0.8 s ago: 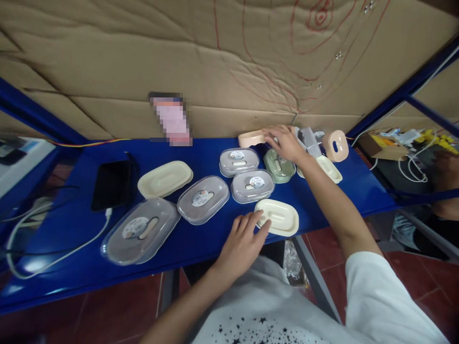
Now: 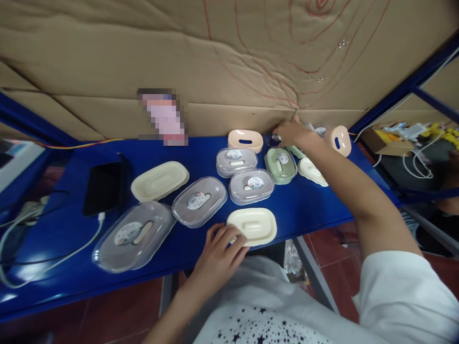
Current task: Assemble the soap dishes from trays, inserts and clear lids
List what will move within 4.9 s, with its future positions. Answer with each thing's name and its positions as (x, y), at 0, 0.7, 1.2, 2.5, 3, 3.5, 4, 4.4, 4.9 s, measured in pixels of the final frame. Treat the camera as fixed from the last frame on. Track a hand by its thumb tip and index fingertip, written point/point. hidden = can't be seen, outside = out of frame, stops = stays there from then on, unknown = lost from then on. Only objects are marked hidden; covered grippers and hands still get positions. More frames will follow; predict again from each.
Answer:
grey slotted insert: (305, 146) (305, 146) (300, 149) (265, 228) (255, 220) (250, 223) (254, 224) (258, 221) (259, 221)
green slotted insert: hidden (290, 143) (287, 136) (262, 140) stops
left hand: (247, 244)/(249, 244) (248, 242)/(250, 240) (248, 242)/(250, 239) (248, 247)/(247, 232) (246, 243)/(239, 219) (245, 241)/(245, 227) stops
right hand: (279, 146)/(275, 136) (282, 147)/(278, 132) (282, 147)/(281, 129) (261, 256)/(243, 209) (274, 240)/(268, 202) (268, 240)/(256, 228) (313, 146)/(314, 136) (317, 141)/(314, 133) (314, 130)/(315, 123)

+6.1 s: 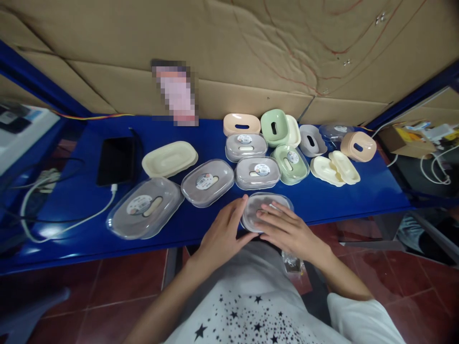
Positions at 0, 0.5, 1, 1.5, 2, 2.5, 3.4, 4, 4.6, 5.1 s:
grey slotted insert: (267, 213) (262, 209) (271, 207) (276, 202) (299, 184) (309, 181) stops
clear lid with sticker: (267, 211) (262, 208) (273, 206) (278, 200) (300, 182) (310, 179) stops
cream soap tray: (326, 171) (326, 171) (326, 171) (326, 168) (340, 191) (320, 213) (256, 213) (252, 223) hidden hidden
peach slotted insert: (359, 146) (359, 146) (359, 146) (359, 146) (359, 146) (359, 146) (355, 152) (262, 210) (257, 213) (256, 213)
green soap dish with lid: (290, 164) (290, 164) (290, 164) (290, 164) (309, 158) (312, 156) stops
left hand: (255, 230)/(247, 196) (251, 225)/(248, 196) (260, 227)/(268, 213) (270, 220)/(274, 210) (292, 203)/(298, 186) (291, 232)/(303, 208) (240, 231)/(251, 217) (243, 231)/(238, 196) (244, 231)/(249, 207) (243, 231)/(248, 207)
right hand: (264, 236)/(251, 226) (263, 227)/(256, 219) (319, 181)/(313, 162) (320, 180)/(323, 163) (340, 205)/(338, 201) (315, 229)/(315, 228) (348, 163)/(351, 153) (260, 231)/(242, 219) (336, 152)/(327, 138) (334, 129)/(345, 126)

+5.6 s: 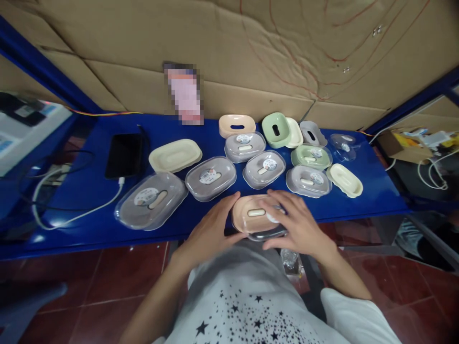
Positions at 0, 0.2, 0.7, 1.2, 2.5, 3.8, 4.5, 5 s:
peach slotted insert: (256, 214) (252, 213) (262, 204) (280, 183) stops
clear lid with sticker: (264, 218) (253, 211) (263, 202) (281, 181) stops
cream soap tray: (345, 180) (345, 180) (345, 180) (348, 180) (243, 229) (246, 209) (223, 210) (241, 196)
cream soap tray: (175, 156) (175, 156) (175, 156) hidden (184, 224) (200, 192) stops
green slotted insert: (276, 129) (276, 129) (276, 129) (276, 129) (276, 129) (275, 126) (241, 221) (253, 215)
left hand: (245, 233)/(240, 194) (245, 230)/(240, 193) (174, 196)/(178, 179) unknown
right hand: (265, 250)/(261, 202) (248, 235)/(249, 199) (261, 222)/(259, 217) (332, 194)/(336, 178) (245, 252)/(237, 245) (266, 136)/(272, 129) (264, 239)/(254, 235) (266, 233)/(254, 224)

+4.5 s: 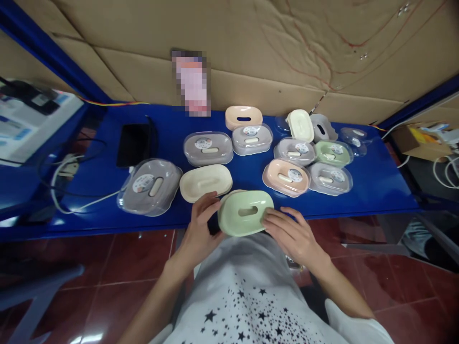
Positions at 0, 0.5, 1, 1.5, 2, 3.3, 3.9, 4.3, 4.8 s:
cream soap tray: (228, 201) (249, 187) hidden hidden hidden hidden hidden hidden hidden
green slotted insert: (246, 212) (258, 207) (259, 199) (261, 204) (259, 200) (256, 202) (257, 203) (260, 209) (262, 208)
clear lid with sticker: (283, 124) (283, 124) (283, 124) (283, 124) (283, 124) (309, 112) (282, 203) (269, 208) (267, 207)
left hand: (227, 221)/(224, 203) (243, 225)/(249, 201) (246, 218)/(246, 190) (247, 221)/(249, 195) (247, 218)/(249, 201) (245, 219)/(245, 199) (249, 223)/(249, 193) (254, 230)/(258, 196) (259, 231)/(256, 200)
right hand: (268, 230)/(259, 226) (270, 225)/(258, 216) (272, 220)/(258, 211) (267, 221)/(257, 213) (271, 220)/(264, 206) (314, 123)/(296, 86) (274, 225)/(277, 185) (277, 230)/(276, 193) (271, 228)/(273, 195)

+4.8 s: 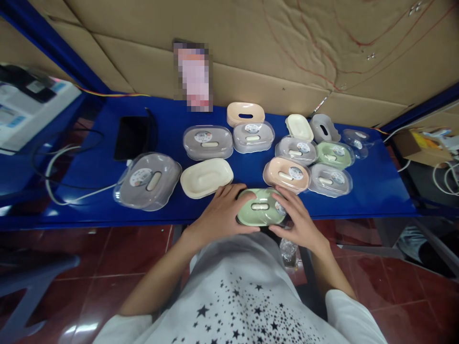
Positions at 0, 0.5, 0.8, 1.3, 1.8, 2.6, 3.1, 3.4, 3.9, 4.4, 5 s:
peach slotted insert: (245, 115) (245, 115) (245, 115) (245, 115) (245, 115) (245, 115) (245, 115) (245, 115) (244, 115) (258, 99) (232, 197)
cream soap tray: (207, 178) (207, 178) (207, 178) (207, 178) (207, 178) (207, 178) (207, 178) (204, 178) (226, 194) (221, 193) hidden
green slotted insert: (260, 207) (256, 208) (252, 206) (251, 206) (251, 207) (251, 206) (276, 186) (296, 119) (290, 121) stops
clear lid with sticker: (266, 206) (256, 206) (252, 204) (251, 204) (252, 205) (252, 204) (279, 183) (297, 117) (294, 118) stops
left hand: (256, 230)/(255, 199) (253, 228)/(244, 183) (248, 223)/(244, 183) (250, 223)/(246, 184) (249, 222)/(250, 187) (250, 222)/(247, 184) (235, 217)/(233, 190) (210, 207)/(209, 191) (216, 212)/(224, 204) (210, 212)/(218, 207) (216, 215)/(222, 196)
right hand: (269, 227)/(273, 194) (255, 231)/(248, 195) (247, 227)/(241, 195) (247, 227)/(239, 194) (250, 226)/(242, 200) (249, 226)/(244, 201) (281, 205)/(280, 175) (296, 133)/(298, 106) (267, 122)/(258, 119) (275, 118)/(269, 112) (249, 216)/(235, 205)

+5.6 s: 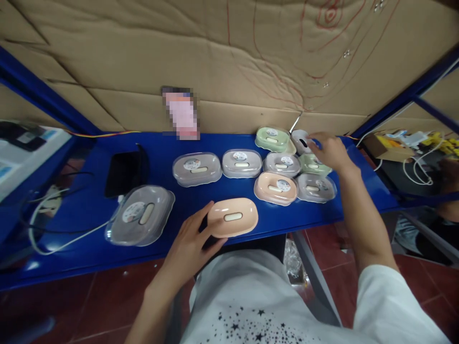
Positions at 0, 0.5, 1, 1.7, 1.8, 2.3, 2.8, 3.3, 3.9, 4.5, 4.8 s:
peach slotted insert: (232, 217) (236, 212) (237, 217) (234, 222) (232, 222) (231, 219) (229, 220) (230, 221) (228, 220) (234, 134) (234, 141)
clear lid with sticker: (331, 150) (331, 150) (352, 138) (236, 219) (234, 219) (233, 217) (231, 218) (233, 219) (232, 216) (237, 130) (236, 138)
left hand: (221, 236)/(223, 222) (224, 229)/(225, 217) (223, 231)/(224, 211) (224, 237)/(221, 208) (223, 236)/(221, 208) (224, 237)/(220, 205) (226, 237)/(220, 204) (227, 237)/(225, 205) (225, 237)/(220, 203) (222, 231)/(219, 202) (221, 230)/(224, 210)
right hand: (307, 145)/(303, 140) (331, 145)/(335, 144) (337, 147)/(356, 131) (238, 245)/(229, 215) (239, 244)/(229, 215) (235, 238)/(225, 214) (236, 236)/(224, 215) (238, 240)/(226, 216) (235, 238)/(221, 211) (238, 143)/(237, 121) (235, 148)/(232, 129)

